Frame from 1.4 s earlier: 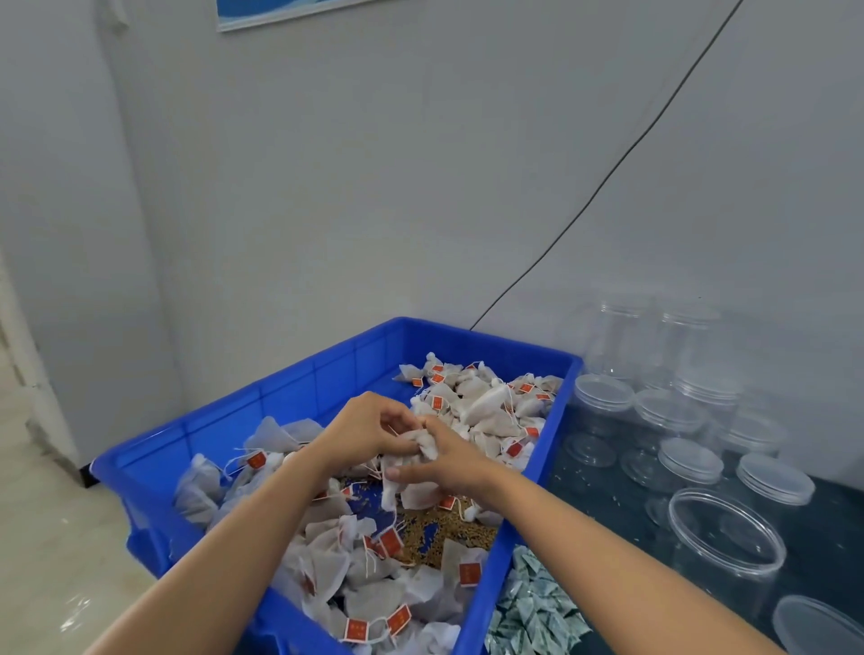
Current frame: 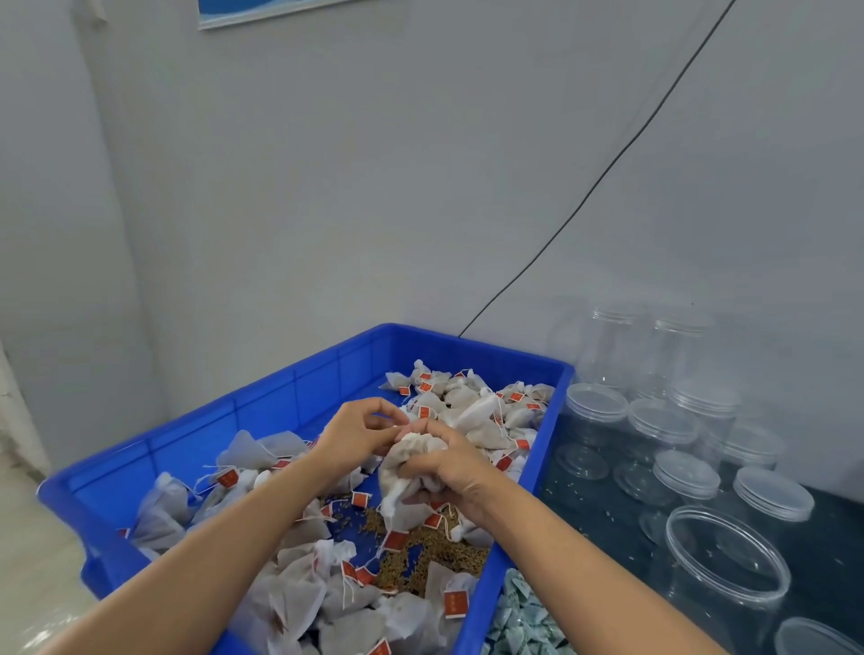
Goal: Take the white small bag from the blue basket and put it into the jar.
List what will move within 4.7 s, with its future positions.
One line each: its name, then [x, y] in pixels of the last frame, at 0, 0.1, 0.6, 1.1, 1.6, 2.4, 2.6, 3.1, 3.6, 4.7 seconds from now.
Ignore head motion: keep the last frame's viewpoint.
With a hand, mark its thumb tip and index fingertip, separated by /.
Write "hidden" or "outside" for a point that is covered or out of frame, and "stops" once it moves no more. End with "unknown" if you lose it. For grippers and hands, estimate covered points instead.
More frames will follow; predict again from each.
bunch of white tea bags: [410, 473] [412, 474] [435, 468] [419, 458] [405, 463] [399, 456] [404, 443] [502, 433] [666, 469] [658, 466]
white tea bag with red tag: hidden hidden hidden hidden hidden hidden hidden [564, 431] [751, 482] [709, 619]
left hand: [409, 427]/[407, 423] [407, 425]/[411, 427] [399, 504]/[388, 498] [409, 448]/[422, 465] [424, 452]/[419, 461] [425, 439]/[425, 441] [429, 442]/[427, 437] [538, 421]/[530, 409] [710, 462]/[712, 453] [691, 470]/[691, 452]
right hand: [395, 473]/[395, 443] [393, 471]/[400, 445] [429, 448]/[447, 421] [410, 443]/[424, 420] [410, 474]/[433, 408] [424, 456]/[416, 399] [426, 443]/[429, 380] [563, 395]/[564, 367] [730, 432]/[727, 434] [713, 444]/[716, 406]

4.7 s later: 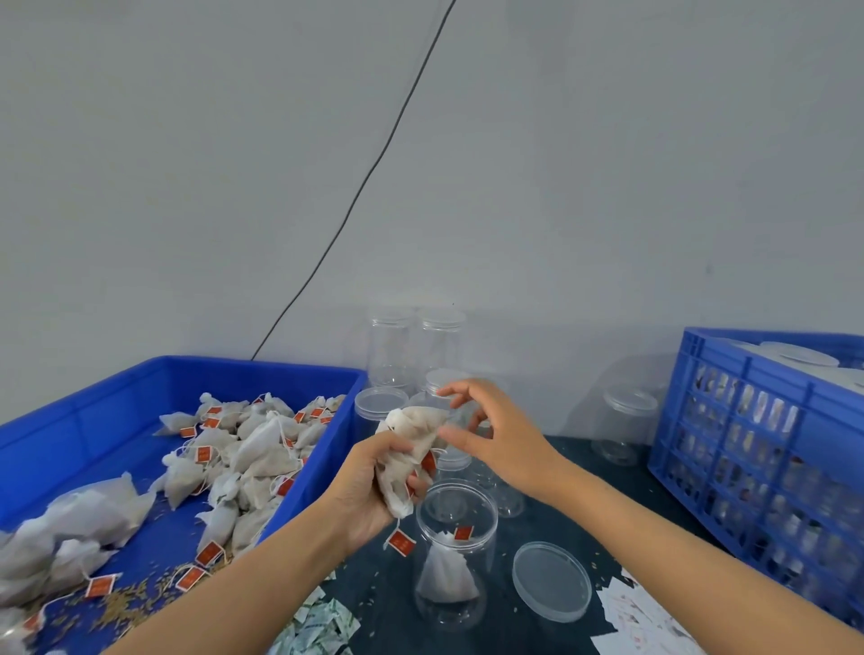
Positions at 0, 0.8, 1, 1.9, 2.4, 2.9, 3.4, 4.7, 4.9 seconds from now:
bunch of white tea bags: [402, 454] [388, 458] [388, 459] [385, 470] [403, 458] [408, 445] hidden hidden hidden
white tea bag with red tag: hidden [454, 444] [450, 506] [443, 581] hidden hidden hidden hidden hidden
white tea bag with red tag: hidden hidden hidden [451, 465] [455, 553] [455, 553] [455, 553] hidden hidden
white tea bag with red tag: hidden hidden hidden hidden hidden [407, 431] [460, 422] [467, 464] [459, 505]
white tea bag with red tag: hidden hidden hidden hidden hidden hidden [414, 464] [442, 537] hidden
left hand: [422, 451]/[431, 434] [396, 420]/[403, 425] [393, 420]/[402, 424] [390, 427]/[402, 432] [398, 460]/[425, 427] [416, 440]/[436, 432] [424, 455]/[434, 436] [415, 472]/[437, 461] [403, 487]/[437, 487]
right hand: [434, 425]/[435, 392] [457, 422]/[462, 424] [450, 482]/[457, 472] [449, 446]/[457, 439] [397, 457]/[410, 427] [404, 491]/[422, 417] [465, 392]/[476, 404] [454, 447]/[461, 447] [441, 483]/[447, 483]

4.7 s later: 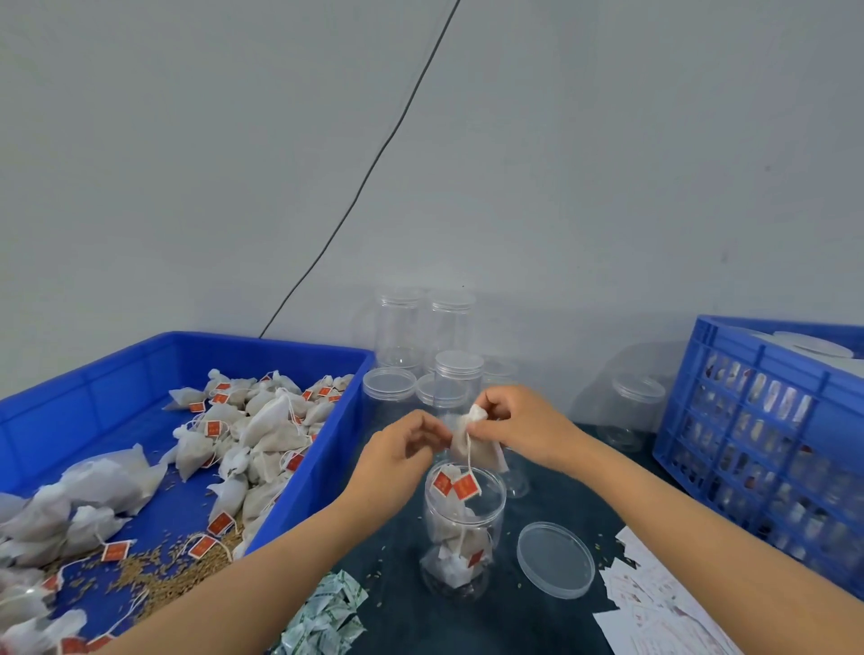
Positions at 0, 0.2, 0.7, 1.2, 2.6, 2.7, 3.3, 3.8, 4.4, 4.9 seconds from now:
white tea bag with red tag: [478, 443] [469, 483] [459, 502] [458, 524] [458, 524] [458, 524] hidden hidden hidden hidden
small green sachet: hidden hidden hidden hidden [414, 463] [438, 446] [452, 464] [467, 508] stops
left hand: [424, 450]/[448, 440] [412, 464]/[446, 465] [407, 452]/[441, 457] [392, 456]/[418, 452] [417, 473]/[400, 470] [441, 458]/[424, 456] [462, 477]/[453, 471] [455, 471]/[452, 468] [498, 553]/[466, 437] [498, 551]/[472, 438]
right hand: [464, 426]/[472, 427] [451, 461]/[457, 461] [469, 473]/[442, 473] [461, 490]/[450, 488] [491, 438]/[479, 438] [472, 440]/[466, 437] [462, 471]/[466, 471] [465, 483]/[473, 476] [577, 465]/[566, 471] [641, 591]/[631, 581]

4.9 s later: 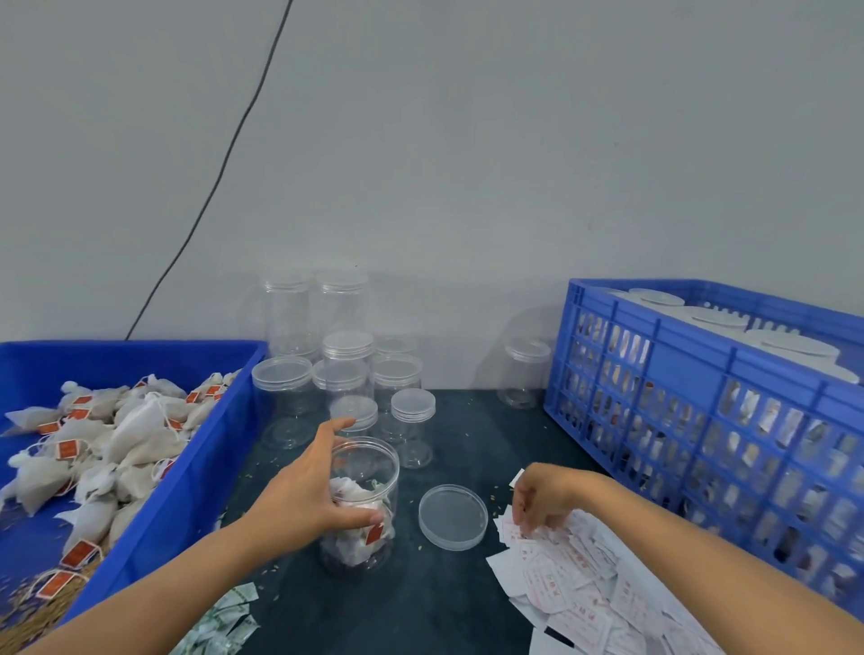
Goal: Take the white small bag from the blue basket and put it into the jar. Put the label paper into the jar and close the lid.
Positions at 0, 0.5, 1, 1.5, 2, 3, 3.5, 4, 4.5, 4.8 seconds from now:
white printed label paper: hidden hidden [531, 535] [519, 497] [414, 437] [372, 476] [363, 495] [365, 495] [357, 476] [356, 475]
left hand: [388, 520]/[361, 416] [388, 520]/[364, 422] [385, 518]/[360, 422] [386, 516]/[363, 422] [389, 521]/[360, 410] [384, 517]/[360, 397] [376, 524]/[349, 399] [368, 541]/[370, 460] [367, 529]/[360, 442] [366, 529]/[358, 440]
right hand: [527, 529]/[518, 522] [525, 564]/[522, 540] [517, 521]/[520, 526] [510, 486]/[517, 480] [416, 415]/[408, 423] [365, 451]/[354, 471] [369, 473]/[347, 479] [386, 476]/[357, 498] [418, 431]/[391, 421] [438, 543]/[437, 448]

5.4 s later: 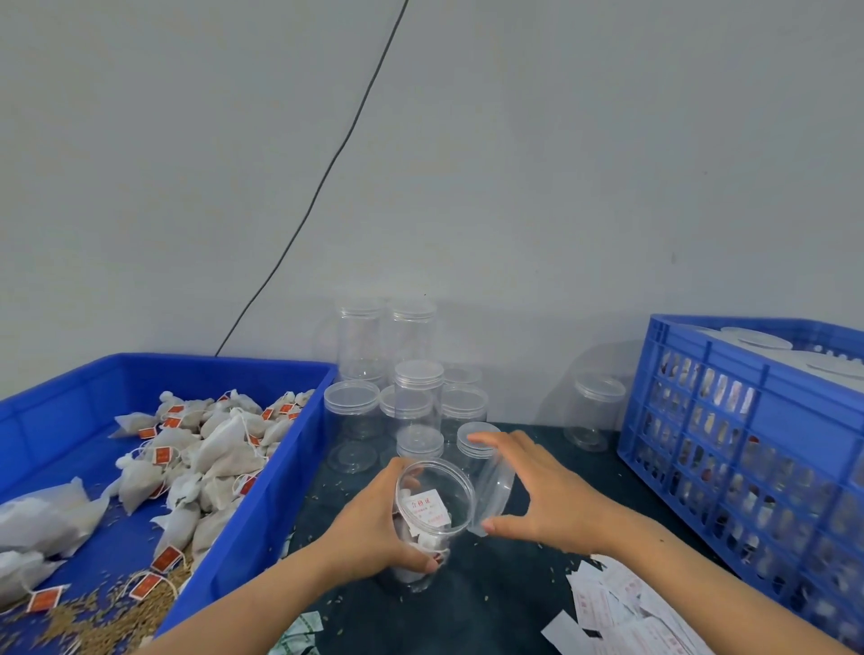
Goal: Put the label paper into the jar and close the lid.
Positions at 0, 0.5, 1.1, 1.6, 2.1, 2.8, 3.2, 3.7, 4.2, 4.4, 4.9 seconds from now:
clear plastic jar: [428, 524] [417, 529] [431, 447] [410, 486] [412, 483] [404, 479] [407, 481] [414, 459] [560, 391] [668, 378] outside
clear round jar lid: [491, 494] [424, 495] [474, 401] [436, 435] [439, 438] [436, 436] [441, 434] [453, 408] [594, 326] [712, 306] outside
left hand: [441, 565]/[432, 469] [441, 574]/[440, 469] [402, 422]/[431, 446] [398, 462]/[427, 519] [392, 474]/[415, 522] [372, 455]/[398, 497] [375, 456]/[400, 498] [374, 432]/[407, 459] [511, 388]/[576, 425] [608, 375]/[634, 390] outside
right hand: [475, 528]/[463, 434] [395, 529]/[401, 447] [437, 411]/[457, 369] [419, 433]/[399, 396] [424, 435]/[401, 400] [427, 435]/[417, 393] [421, 425]/[424, 394] [428, 395]/[439, 371] [536, 388]/[562, 366] [654, 374]/[686, 342] outside

